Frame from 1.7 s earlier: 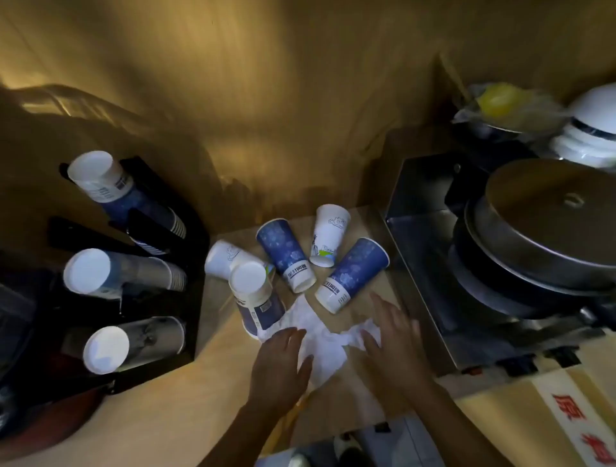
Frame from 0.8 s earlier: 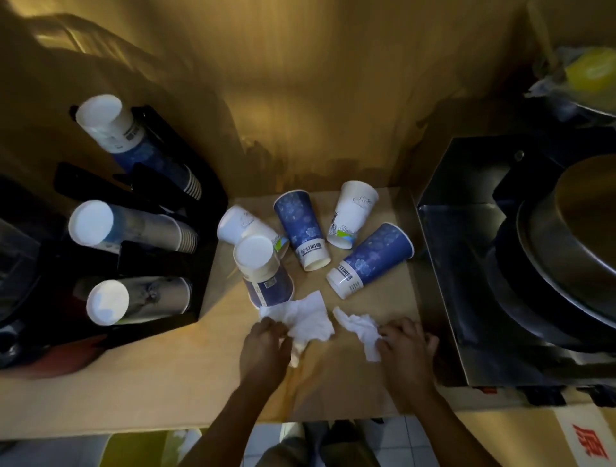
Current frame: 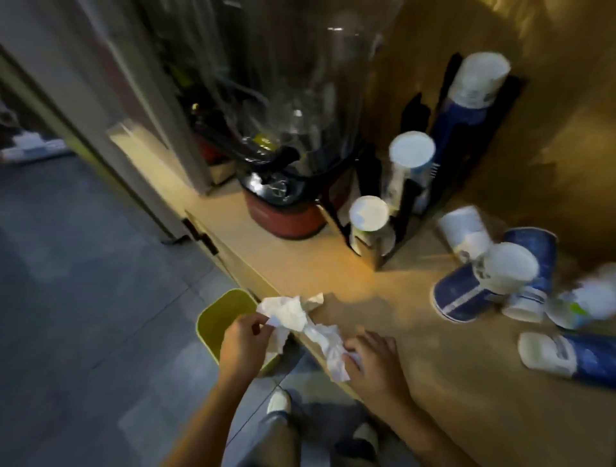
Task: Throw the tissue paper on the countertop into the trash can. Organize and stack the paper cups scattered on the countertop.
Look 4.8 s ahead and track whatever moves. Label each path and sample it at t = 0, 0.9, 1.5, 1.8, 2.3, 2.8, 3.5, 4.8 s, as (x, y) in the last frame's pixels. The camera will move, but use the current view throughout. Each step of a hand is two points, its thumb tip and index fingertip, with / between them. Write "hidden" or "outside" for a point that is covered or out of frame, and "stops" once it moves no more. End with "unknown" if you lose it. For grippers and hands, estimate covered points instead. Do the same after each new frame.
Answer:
large white tissue: (283, 316) (228, 330) (241, 344) (241, 344) (241, 344) hidden hidden hidden
small crumpled white tissue: (330, 349) (252, 324) (252, 335) (252, 335) (252, 335) hidden hidden hidden
blue snowflake paper cup: (530, 272) (530, 272) (530, 272) (530, 272) (530, 272) (530, 272) (530, 272) (532, 256)
left hand: (268, 321)/(270, 323) (211, 327)/(214, 330) (221, 343)/(217, 346) (191, 303)/(187, 301) (148, 227)/(144, 212) (270, 154)/(273, 135) outside (539, 307)/(562, 290)
right hand: (345, 357)/(347, 356) (247, 325)/(246, 325) (245, 332)/(251, 319) (204, 292)/(208, 277) (154, 222)/(157, 192) (300, 145)/(320, 97) outside (565, 362)/(576, 318)

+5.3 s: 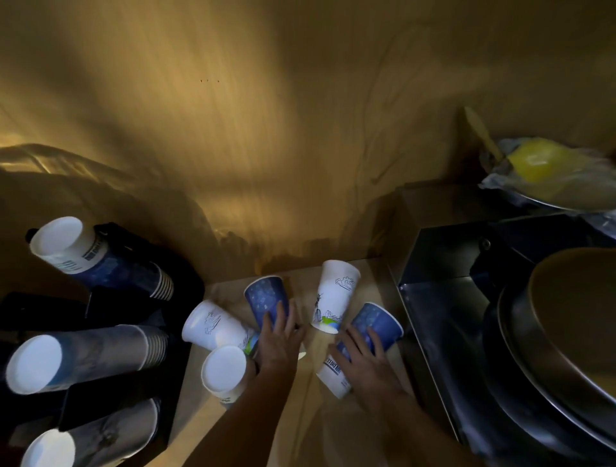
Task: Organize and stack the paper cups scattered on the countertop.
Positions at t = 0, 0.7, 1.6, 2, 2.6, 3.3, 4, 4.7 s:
blue snowflake paper cup: (270, 307) (298, 335) (299, 380) (309, 392) hidden hidden hidden hidden
blue snowflake paper cup: (364, 345) (364, 341) (366, 288) (338, 322) (324, 403) (337, 399) (304, 340) (288, 339)
white illustrated paper cup: (218, 329) (218, 329) (218, 329) (218, 329) (218, 329) (218, 329) (218, 329) (233, 336)
left hand: (297, 336)/(302, 314) (323, 339)/(298, 312) (317, 390)/(294, 358) (329, 399)/(304, 358) (313, 435)/(279, 360) (346, 403)/(339, 374) (306, 345)/(296, 328) (225, 329)/(241, 297)
right hand: (357, 415)/(342, 369) (351, 375)/(328, 333) (344, 300)/(385, 255) (324, 337)/(373, 268) (307, 425)/(327, 346) (325, 414)/(333, 369) (292, 355)/(299, 308) (320, 319)/(306, 286)

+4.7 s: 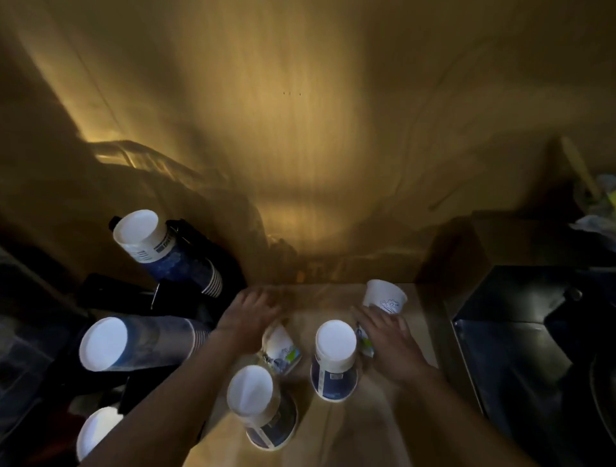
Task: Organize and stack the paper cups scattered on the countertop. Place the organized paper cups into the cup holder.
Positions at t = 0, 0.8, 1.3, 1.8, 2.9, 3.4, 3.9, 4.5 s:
white illustrated paper cup: (272, 343) (270, 268) (369, 364) (365, 429) hidden hidden hidden hidden
white paper cup with light blue band: (379, 310) (383, 278) (426, 292) (468, 345) (348, 465) (379, 416) (386, 376) (367, 436)
left hand: (266, 334)/(284, 304) (281, 286)/(260, 262) (417, 408)/(359, 323) (388, 461)/(365, 400) outside/(355, 405) (382, 408)/(369, 372) (392, 387)/(375, 344) (325, 368)/(330, 351)
right hand: (362, 340)/(351, 303) (366, 300)/(377, 270) (397, 290)/(437, 258) (435, 324)/(495, 284) (336, 461)/(355, 403) (361, 414)/(387, 371) (367, 378)/(396, 352) (313, 399)/(314, 379)

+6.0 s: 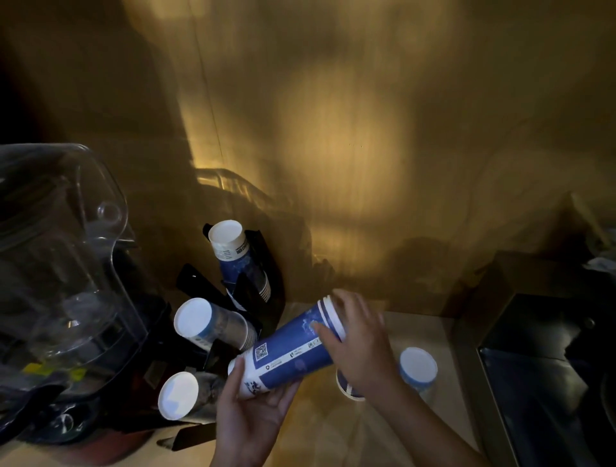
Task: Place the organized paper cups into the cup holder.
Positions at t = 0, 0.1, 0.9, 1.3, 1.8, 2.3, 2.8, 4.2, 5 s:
stack of blue paper cups: (289, 349) (296, 349) (318, 391) (323, 418) (310, 431) (295, 441) (318, 439) (343, 432) (323, 430)
white paper cup with black drawing: hidden hidden (311, 331) (315, 342) (317, 345) (308, 340) (341, 338) (414, 384) (417, 375)
left hand: (246, 352)/(269, 349) (258, 356)/(280, 354) (354, 390)/(314, 325) (356, 403)/(319, 337) (339, 417)/(299, 347) (304, 431)/(296, 362) (324, 434)/(322, 367) (356, 437)/(332, 368) (343, 424)/(321, 366)
right hand: (314, 319)/(327, 292) (318, 316)/(325, 312) (315, 336)/(319, 359) (317, 335)/(333, 360) (318, 333)/(325, 354) (330, 341)/(296, 311) (355, 391)/(317, 341) (411, 413)/(428, 396) (346, 382)/(343, 388)

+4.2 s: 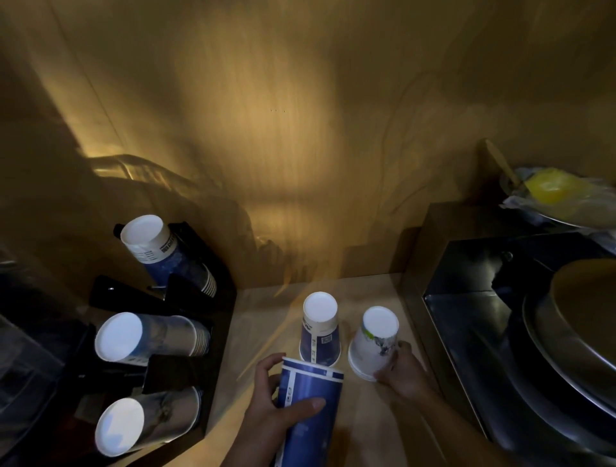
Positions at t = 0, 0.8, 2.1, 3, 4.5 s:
stack of blue paper cups: (308, 416) (289, 418) (256, 404) (225, 334) (121, 196)
white paper cup with black drawing: (373, 342) (355, 349) stops
left hand: (322, 416)/(291, 352) (308, 407)/(279, 353) (290, 391)/(233, 345) (241, 396)/(205, 329) (143, 227)/(99, 190)
right hand: (373, 370)/(386, 351) (306, 363)/(303, 371) (254, 356)/(262, 380) (262, 292)/(241, 303) (130, 241)/(139, 191)

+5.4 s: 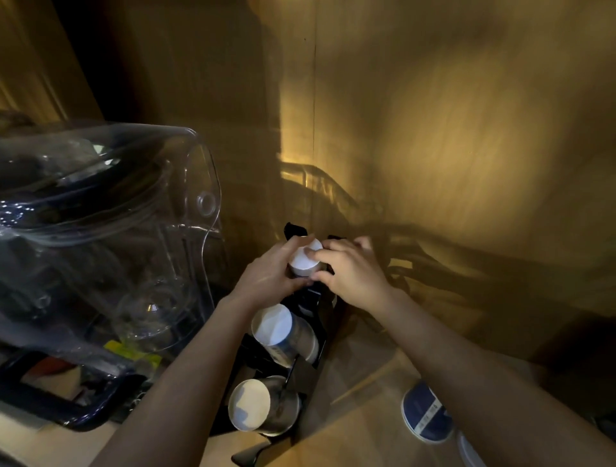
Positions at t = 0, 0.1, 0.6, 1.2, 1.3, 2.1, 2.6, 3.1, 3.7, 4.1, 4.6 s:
white paper cup with black drawing: (470, 452) (470, 452) (470, 452) (470, 452) (470, 452) outside (528, 384) (339, 345) (222, 395) (244, 418) (255, 419)
left hand: (316, 277)/(312, 232) (312, 282)/(307, 237) (303, 290)/(309, 242) (494, 407)/(488, 354) (523, 459)/(518, 404) unknown
right hand: (312, 268)/(304, 244) (311, 268)/(299, 247) (337, 272)/(325, 246) (494, 363)/(513, 329) (507, 389)/(540, 350) outside/(512, 440) (483, 387)/(499, 335) (321, 367)/(336, 286) (223, 405)/(213, 329) (267, 410)/(264, 392) (266, 391)/(256, 371)

